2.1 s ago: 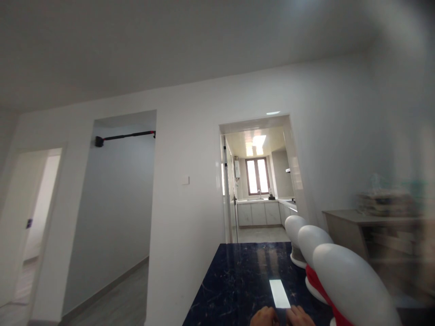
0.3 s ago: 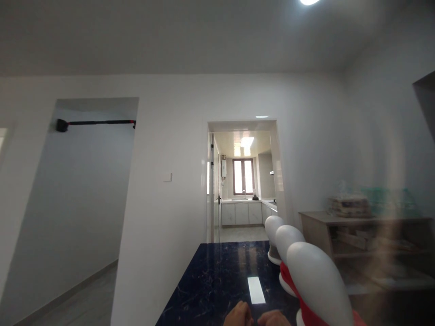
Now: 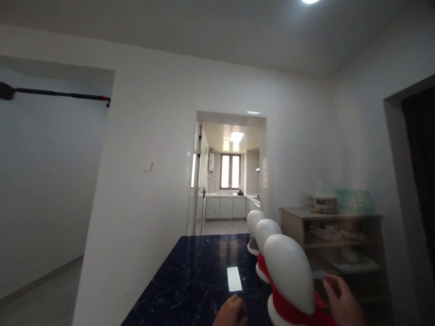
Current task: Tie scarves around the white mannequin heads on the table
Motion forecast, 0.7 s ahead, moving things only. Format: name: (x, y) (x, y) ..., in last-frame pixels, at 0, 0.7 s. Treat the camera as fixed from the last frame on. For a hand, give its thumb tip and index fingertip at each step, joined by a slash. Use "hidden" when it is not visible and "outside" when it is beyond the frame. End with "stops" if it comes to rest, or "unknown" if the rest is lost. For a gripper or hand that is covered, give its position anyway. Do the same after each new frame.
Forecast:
white mannequin head: (289, 278) (256, 275)
red scarf: (298, 312) (257, 311)
left hand: (246, 323)/(249, 316) (262, 301)/(252, 283)
right hand: (324, 283)/(323, 283) (266, 300)/(260, 285)

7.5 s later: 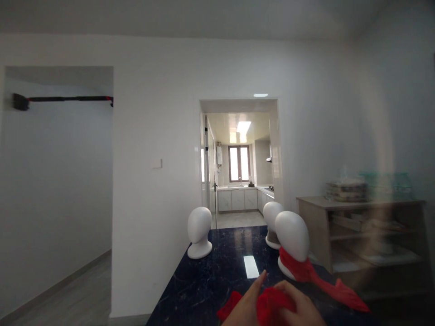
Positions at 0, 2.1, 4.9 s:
red scarf: (265, 306) (242, 292) (219, 279)
left hand: outside/(267, 273) (233, 289)/(247, 285) (257, 311)/(260, 313)
right hand: (281, 310)/(272, 298) outside/(244, 325) unknown

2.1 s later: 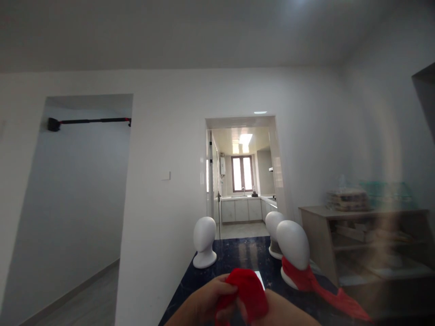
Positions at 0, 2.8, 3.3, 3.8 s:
red scarf: (245, 292) (224, 286) stops
left hand: (237, 289)/(249, 287) (260, 319)/(264, 323) unknown

